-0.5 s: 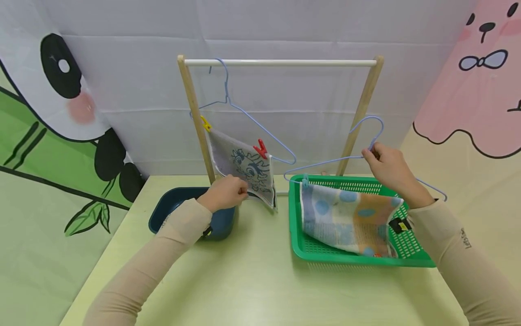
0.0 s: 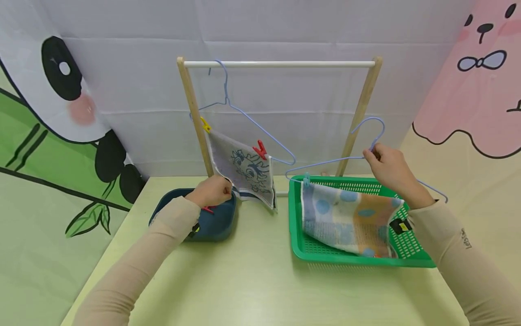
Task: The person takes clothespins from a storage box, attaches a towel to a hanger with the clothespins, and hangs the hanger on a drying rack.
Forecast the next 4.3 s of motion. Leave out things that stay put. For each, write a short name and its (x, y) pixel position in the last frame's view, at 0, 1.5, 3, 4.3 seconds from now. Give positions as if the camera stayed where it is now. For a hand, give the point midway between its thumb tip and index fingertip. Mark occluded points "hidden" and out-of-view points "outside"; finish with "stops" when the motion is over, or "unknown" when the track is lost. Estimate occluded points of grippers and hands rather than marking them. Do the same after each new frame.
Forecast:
left hand: (222, 197) (210, 206) (206, 212) (210, 208)

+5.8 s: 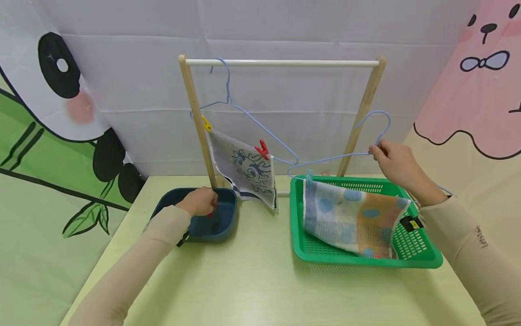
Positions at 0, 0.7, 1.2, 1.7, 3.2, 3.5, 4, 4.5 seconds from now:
blue wire hanger: (366, 154) (367, 149) (367, 144) (367, 140) (375, 121) (376, 116) (369, 121) (363, 119)
blue-dotted pastel towel: (353, 219) (350, 214) (350, 210) (349, 207) (349, 194) (350, 191) (347, 194) (345, 195)
red clothespin: (212, 213) (215, 200) (220, 195) (227, 199) (262, 200) (272, 201) (295, 202) (318, 197)
light blue clothespin: (309, 178) (309, 169) (308, 164) (308, 159) (308, 144) (308, 140) (303, 145) (299, 144)
left hand: (207, 207) (213, 198) (217, 198) (226, 200) (261, 201) (272, 200) (293, 203) (315, 197)
right hand: (363, 153) (365, 151) (366, 148) (365, 141) (373, 122) (374, 117) (365, 121) (359, 118)

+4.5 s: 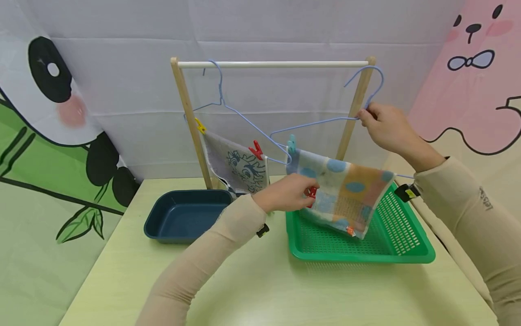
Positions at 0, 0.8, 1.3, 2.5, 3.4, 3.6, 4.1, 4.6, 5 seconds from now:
blue wire hanger: (354, 119) (361, 105) (350, 113) (343, 132) (341, 138) stops
blue-dotted pastel towel: (338, 193) (339, 182) (333, 190) (329, 204) (324, 208) (324, 209) (323, 211) stops
red clothespin: (312, 196) (328, 185) (336, 177) (344, 178) (351, 192) (352, 194) (355, 199) (356, 202) (355, 204)
light blue clothespin: (292, 144) (292, 130) (286, 136) (284, 144) stops
left hand: (309, 196) (325, 186) (333, 175) (339, 177) (344, 190) (346, 192) (349, 197) (351, 201) (350, 203)
right hand: (350, 117) (356, 104) (347, 114) (336, 130) (336, 135) stops

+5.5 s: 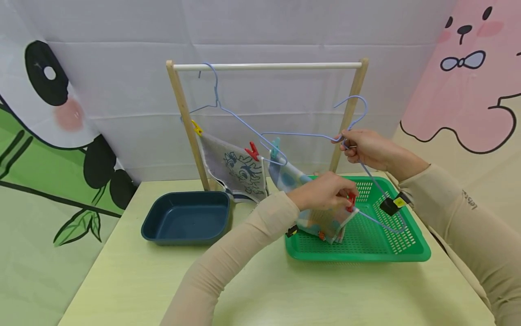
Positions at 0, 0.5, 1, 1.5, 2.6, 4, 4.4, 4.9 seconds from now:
blue wire hanger: (335, 140) (335, 140) (334, 140) (333, 139) (329, 137) (328, 119) (324, 112) (322, 103)
blue-dotted pastel towel: (318, 214) (318, 212) (317, 204) (316, 200) (317, 197) (318, 190) (318, 186) (317, 181)
red clothespin: (351, 203) (353, 200) (354, 197) (356, 191) (359, 180) (358, 165) (356, 158) (356, 151)
left hand: (346, 202) (346, 197) (330, 173) (307, 144) (306, 139) (299, 123) (295, 118) (292, 110)
right hand: (329, 137) (329, 136) (329, 138) (328, 137) (327, 139) (330, 125) (328, 116) (327, 108)

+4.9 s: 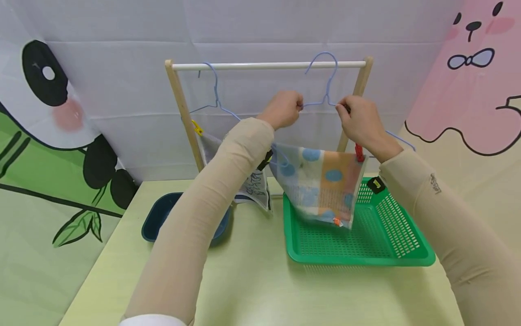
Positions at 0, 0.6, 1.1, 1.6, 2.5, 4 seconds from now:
blue wire hanger: (325, 103) (323, 95) (321, 93) (320, 92) (315, 102) (314, 108)
blue-dotted pastel towel: (319, 183) (316, 176) (314, 174) (313, 173) (313, 179) (312, 181)
red clothespin: (359, 152) (355, 145) (352, 142) (350, 142) (347, 149) (345, 151)
left hand: (294, 110) (289, 102) (289, 101) (292, 100) (291, 107) (288, 109)
right hand: (329, 108) (326, 99) (325, 98) (323, 98) (318, 107) (321, 115)

